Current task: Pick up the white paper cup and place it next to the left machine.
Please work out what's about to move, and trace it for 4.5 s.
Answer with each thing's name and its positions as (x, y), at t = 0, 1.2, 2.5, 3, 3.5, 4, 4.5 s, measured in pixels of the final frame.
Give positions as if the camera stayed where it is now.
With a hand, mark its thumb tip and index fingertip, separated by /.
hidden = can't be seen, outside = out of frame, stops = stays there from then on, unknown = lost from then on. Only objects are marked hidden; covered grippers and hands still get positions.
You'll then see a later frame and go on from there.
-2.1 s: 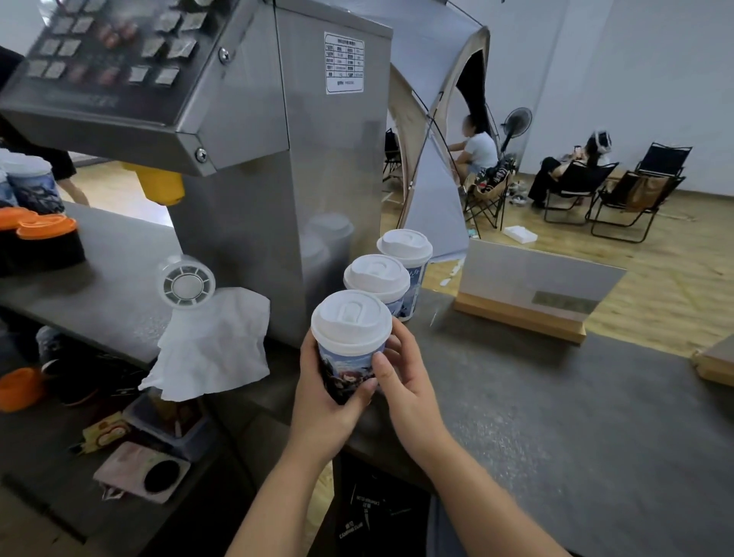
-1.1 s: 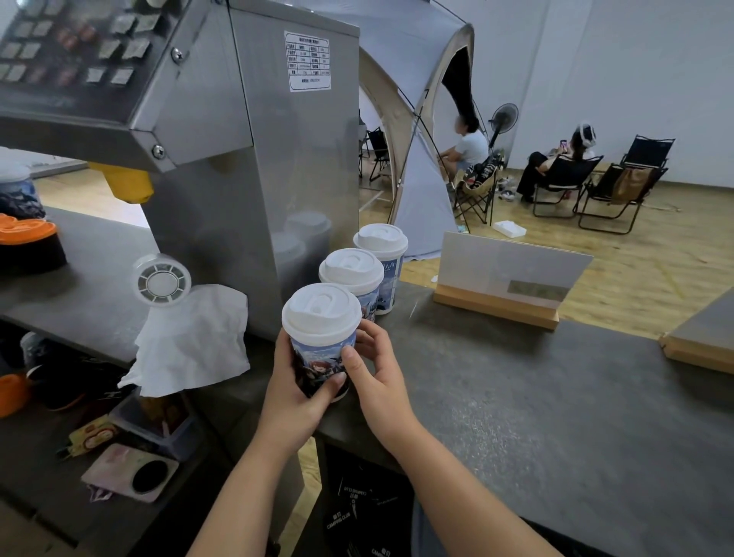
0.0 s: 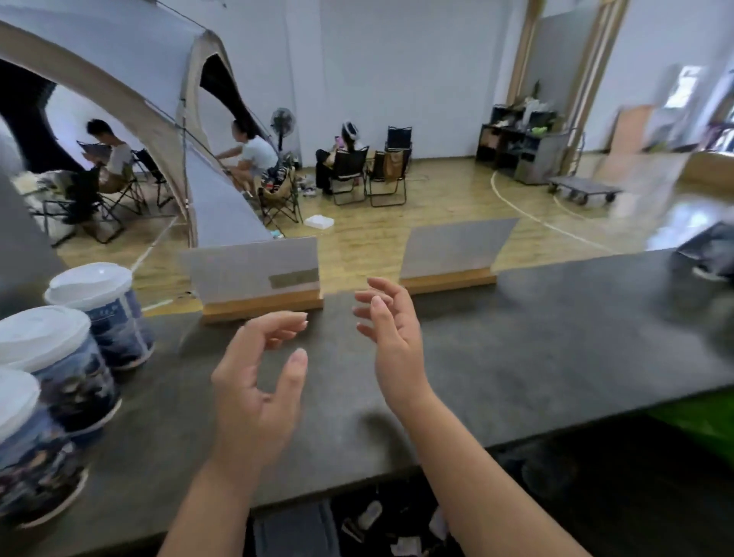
white-lidded printed paper cup: hidden outside (459, 296) (464, 284) (475, 297) (471, 292) (473, 302)
left hand: (298, 346)/(304, 319) outside (432, 285)/(440, 282) (450, 260)/(433, 254) (465, 259)/(464, 247) (464, 267)/(452, 256) (453, 259)/(455, 250)
right hand: (374, 301)/(365, 282) outside (488, 294)/(470, 284) (480, 256)/(462, 246) (483, 271)/(473, 260) (485, 271)/(464, 261) (492, 259)/(485, 266)

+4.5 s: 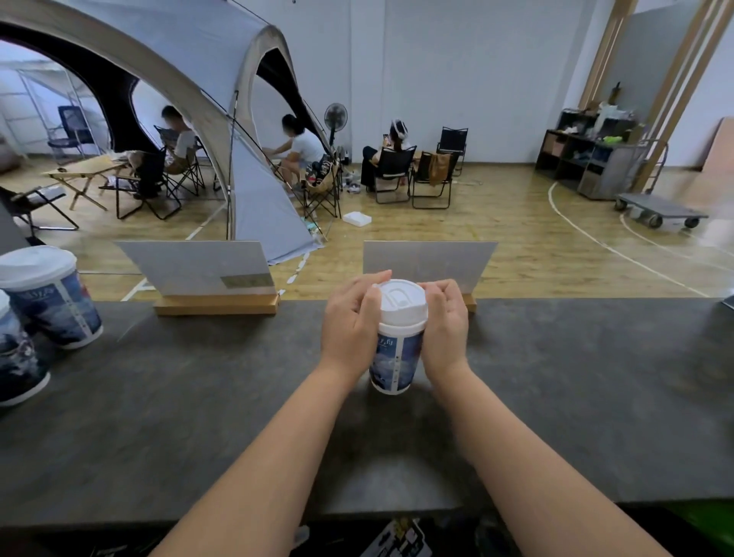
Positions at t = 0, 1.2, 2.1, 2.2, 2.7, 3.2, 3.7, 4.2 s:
white-lidded printed paper cup: (397, 335) (401, 327) (400, 331) (400, 333) (403, 331) (405, 324) (401, 340) (366, 336)
left hand: (374, 284)/(390, 273) (369, 302)/(388, 286) (368, 307)/(389, 289) (368, 305)/(387, 289) (387, 315)/(379, 291) (383, 315)/(380, 290) (378, 328)/(357, 296) (341, 354)/(342, 324)
right hand: (426, 289)/(419, 296) (431, 304)/(410, 288) (431, 308)/(413, 291) (430, 307)/(412, 290) (428, 307)/(411, 288) (431, 310)/(412, 294) (444, 310)/(419, 299) (420, 338)/(398, 319)

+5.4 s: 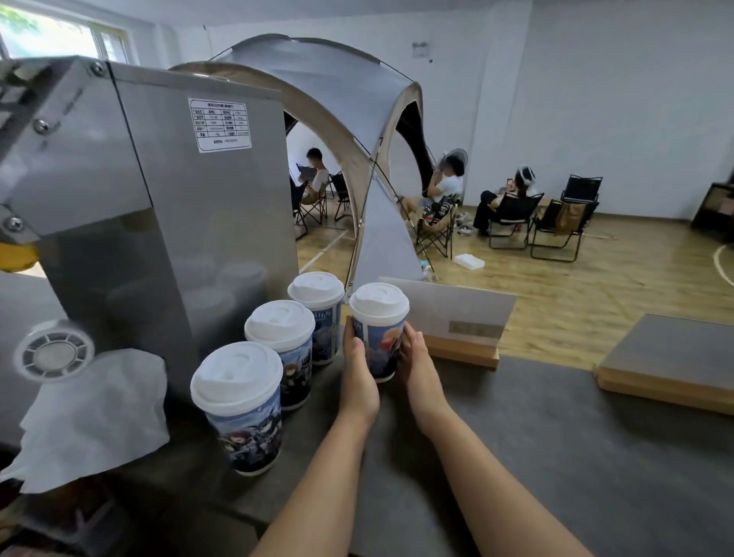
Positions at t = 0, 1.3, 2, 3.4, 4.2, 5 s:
left hand: (360, 334)/(356, 317) (442, 386)/(467, 384) outside outside outside outside
right hand: (407, 333)/(388, 319) (563, 407)/(525, 396) unknown

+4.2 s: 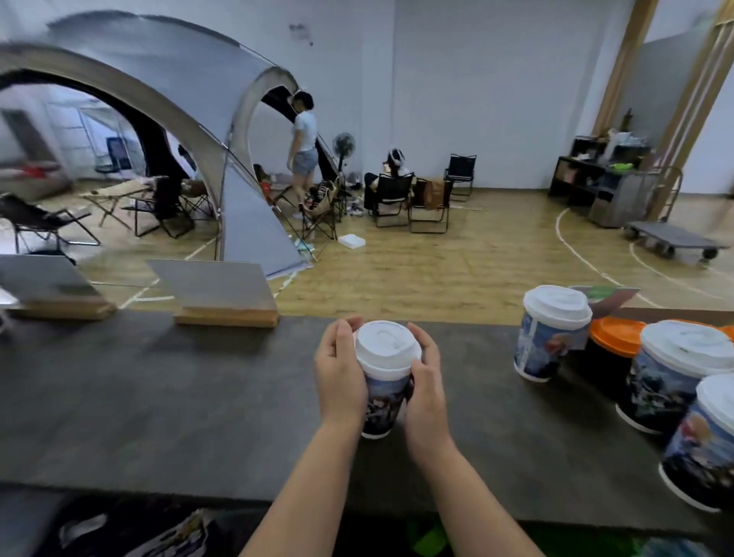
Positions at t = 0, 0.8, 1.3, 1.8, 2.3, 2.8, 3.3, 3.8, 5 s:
white-lidded printed paper cup: (384, 377) (364, 379) (361, 368) (359, 379) (359, 365) (359, 364) (360, 375) (359, 367) (360, 373)
left hand: (345, 324)/(366, 325) (326, 346)/(346, 327) (334, 349)/(351, 330) (315, 342)/(335, 336) (341, 356)/(348, 333) (339, 354)/(349, 333) (326, 349)/(341, 328) (332, 354)/(345, 334) (332, 354)/(346, 333)
right hand: (403, 360)/(400, 330) (393, 348)/(379, 320) (391, 345)/(371, 332) (388, 358)/(384, 338) (385, 352)/(371, 333) (384, 352)/(375, 333) (389, 344)/(379, 336) (388, 351)/(373, 336) (392, 351)/(374, 336)

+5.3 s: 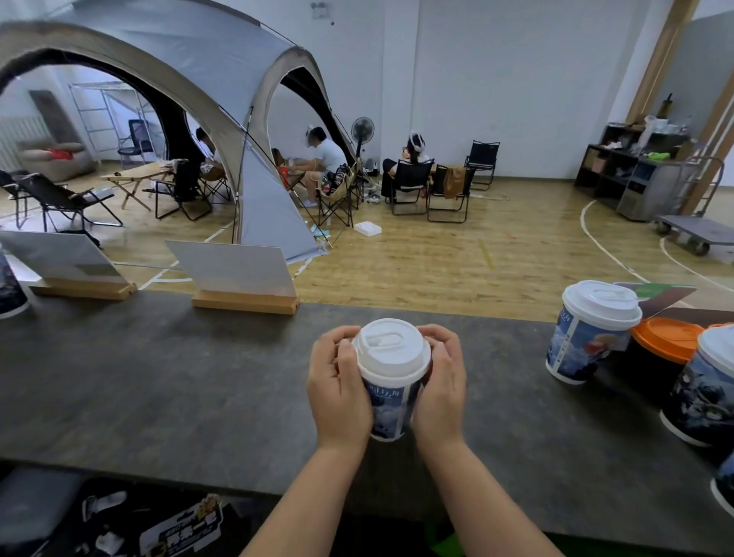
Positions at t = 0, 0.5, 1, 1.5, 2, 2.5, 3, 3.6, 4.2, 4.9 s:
white-lidded printed paper cup: (390, 378) (395, 378) (397, 378) (396, 381) (32, 467) outside outside outside outside outside
left hand: (343, 341)/(361, 332) (365, 355)/(376, 329) (367, 353)/(376, 332) (363, 355)/(374, 331) outside/(9, 411) outside outside outside outside outside
right hand: (431, 341)/(414, 336) (423, 349)/(402, 333) (427, 349)/(407, 330) (439, 352)/(422, 345) (118, 392)/(74, 397) outside outside outside outside outside

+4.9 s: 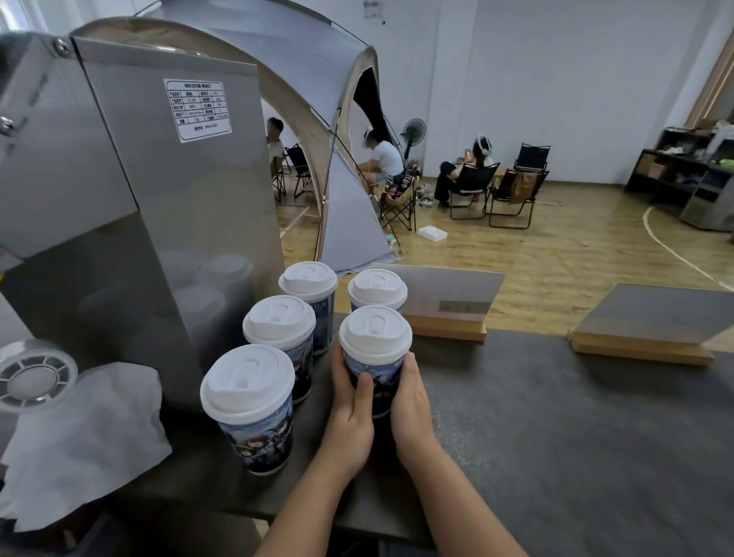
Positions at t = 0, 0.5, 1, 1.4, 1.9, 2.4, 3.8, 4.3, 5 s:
left hand: (366, 371)/(349, 337) (335, 433)/(336, 390) (624, 477)/(592, 419) outside outside outside outside outside outside
right hand: (403, 355)/(386, 337) (492, 380)/(467, 355) outside outside outside outside outside outside outside

